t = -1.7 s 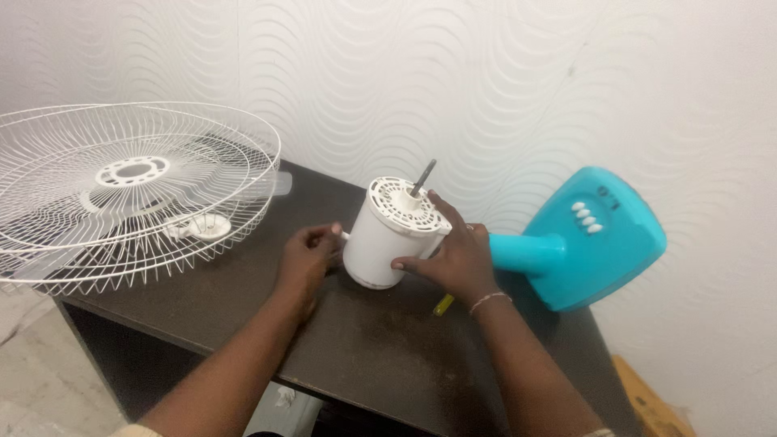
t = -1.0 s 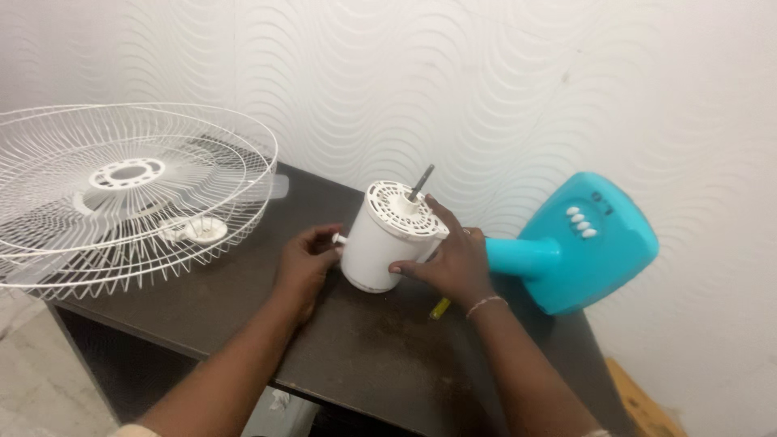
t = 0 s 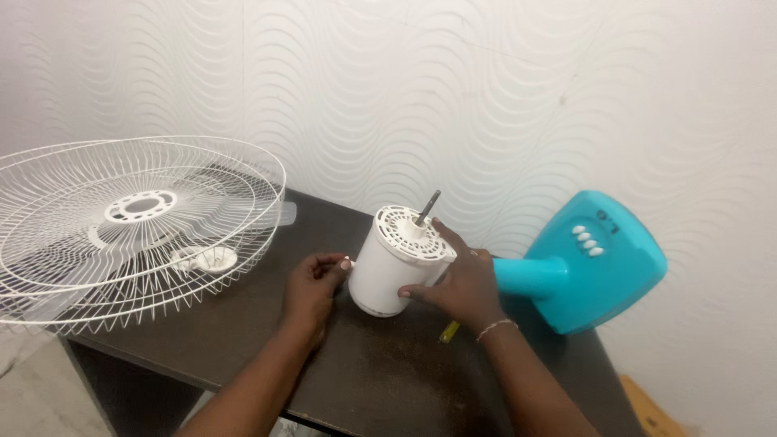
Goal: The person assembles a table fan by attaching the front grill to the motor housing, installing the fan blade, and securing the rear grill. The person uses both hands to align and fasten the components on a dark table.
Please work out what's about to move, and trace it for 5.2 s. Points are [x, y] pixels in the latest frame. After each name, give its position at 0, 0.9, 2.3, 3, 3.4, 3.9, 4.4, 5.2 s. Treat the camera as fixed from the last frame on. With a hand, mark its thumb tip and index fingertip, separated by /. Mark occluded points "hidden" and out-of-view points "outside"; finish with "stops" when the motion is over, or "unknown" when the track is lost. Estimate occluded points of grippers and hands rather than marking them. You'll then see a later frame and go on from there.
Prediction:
fan body with white motor and teal base: [507, 276] [507, 276] [492, 269] [492, 277] [493, 277] [490, 279] [500, 293] [500, 293]
left hand: [348, 262]/[346, 256] [353, 263]/[349, 253] [388, 297]/[358, 245] [393, 301]/[365, 243] [396, 302]/[355, 240] [372, 288]/[338, 250] [239, 254]/[229, 246] [193, 259]/[170, 248]
right hand: [397, 301]/[435, 223] [396, 300]/[435, 222] [510, 254]/[512, 245] [520, 260]/[517, 265] [507, 265]/[515, 256] [486, 276]/[496, 267] [373, 327]/[370, 320] [307, 316]/[308, 314]

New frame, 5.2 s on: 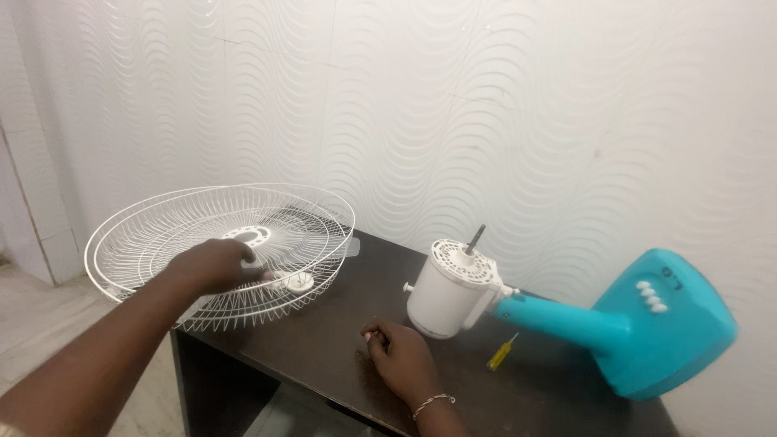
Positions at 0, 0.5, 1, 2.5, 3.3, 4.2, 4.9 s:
white wire rear grill with perforated hub: [245, 237] [245, 240] [232, 198] [500, 255] [480, 273] [451, 270] [451, 268]
left hand: [272, 281]/[252, 271] [259, 315]/[268, 280] [244, 283]/[260, 257] [429, 323]/[459, 315] [400, 362]/[416, 307] [453, 249]/[449, 248] [447, 259]/[443, 248]
right hand: [366, 336]/[367, 334] [366, 338]/[365, 336] [371, 348]/[370, 345] [636, 332]/[633, 312] [616, 325]/[619, 310] [581, 318]/[581, 290] [596, 293]/[596, 273]

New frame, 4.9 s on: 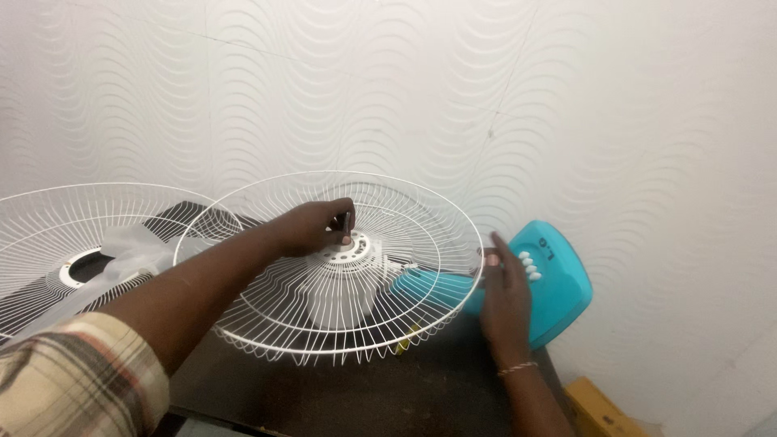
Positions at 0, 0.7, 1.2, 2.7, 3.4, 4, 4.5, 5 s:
white plastic lock nut: [146, 291] [146, 291] [146, 291] [146, 291] [146, 291] [153, 294] [158, 296] [190, 190]
translucent fan blade: [136, 254] [136, 254] [136, 254] [136, 254] [120, 255] [110, 248] stops
left hand: [351, 238]/[348, 227] [353, 256]/[350, 231] [358, 257]/[354, 239] [201, 268]/[190, 253] [153, 275]/[159, 258] [170, 293]/[153, 302] [157, 299]/[139, 304] [196, 212]/[180, 212]
right hand: [490, 261]/[493, 240] [438, 290]/[438, 282] [470, 266]/[470, 262] [351, 266]/[357, 244] stops

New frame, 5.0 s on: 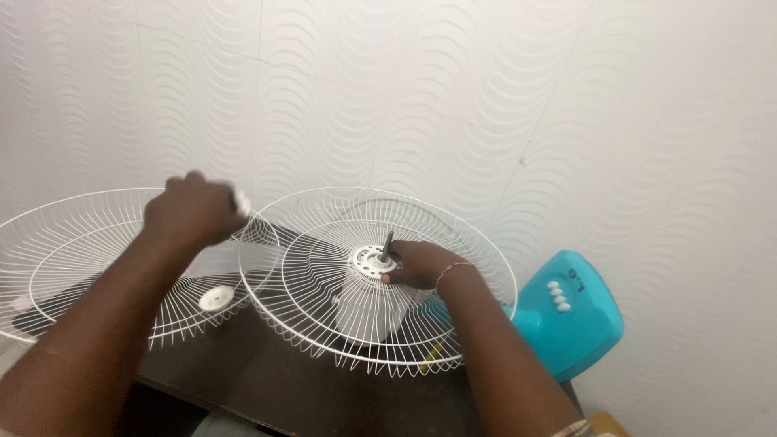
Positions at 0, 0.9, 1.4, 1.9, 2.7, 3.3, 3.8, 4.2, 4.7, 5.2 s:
white plastic lock nut: [240, 203] [386, 258] stops
left hand: [240, 222]/[225, 221] [374, 270]/[380, 251] [376, 270]/[382, 256] [371, 258]/[381, 235] [371, 252]/[376, 241] [377, 267]/[378, 251] [384, 275]/[365, 252] [368, 270]/[364, 257] [370, 268]/[377, 250] [369, 263]/[372, 251]
right hand: [381, 282]/[390, 258] [382, 287]/[402, 226] [388, 268]/[395, 250] [385, 274]/[392, 242] [385, 274]/[402, 263] [387, 271]/[394, 250] [379, 272]/[391, 247] stops

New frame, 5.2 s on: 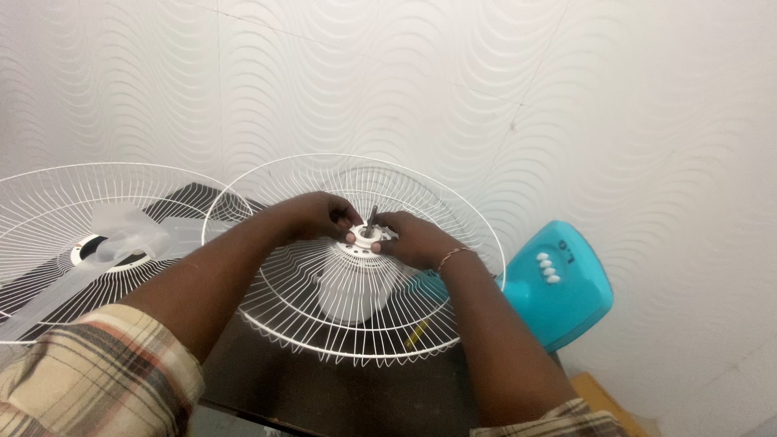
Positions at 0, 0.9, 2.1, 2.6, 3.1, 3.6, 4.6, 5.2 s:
left hand: [353, 242]/[356, 228] [347, 241]/[357, 217] [370, 251]/[349, 234] [349, 227]/[347, 230] [355, 244]/[357, 225] [346, 229]/[355, 222] [348, 236]/[347, 228] [354, 244]/[354, 225]
right hand: [371, 250]/[375, 219] [366, 252]/[377, 222] [376, 242]/[373, 228] [366, 257]/[373, 230] [372, 244]/[372, 227] [365, 252]/[374, 228] [361, 252]/[378, 230] [365, 250]/[384, 245]

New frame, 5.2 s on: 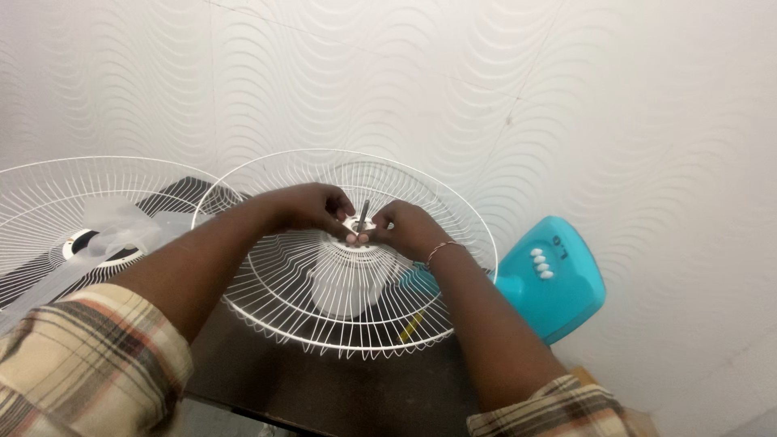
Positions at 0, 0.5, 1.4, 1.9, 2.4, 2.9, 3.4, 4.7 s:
left hand: [350, 239]/[350, 220] [352, 233]/[349, 210] [350, 238]/[353, 204] [251, 181]/[237, 163] [235, 164]/[237, 172] [241, 176]/[241, 167] [220, 201]/[213, 199] [228, 189]/[201, 179]
right hand: [361, 245]/[380, 240] [368, 251]/[380, 229] [362, 253]/[367, 222] [463, 222]/[462, 212] [484, 256]/[494, 240] [486, 257]/[494, 243] [471, 225]/[474, 227] [495, 281]/[512, 267]

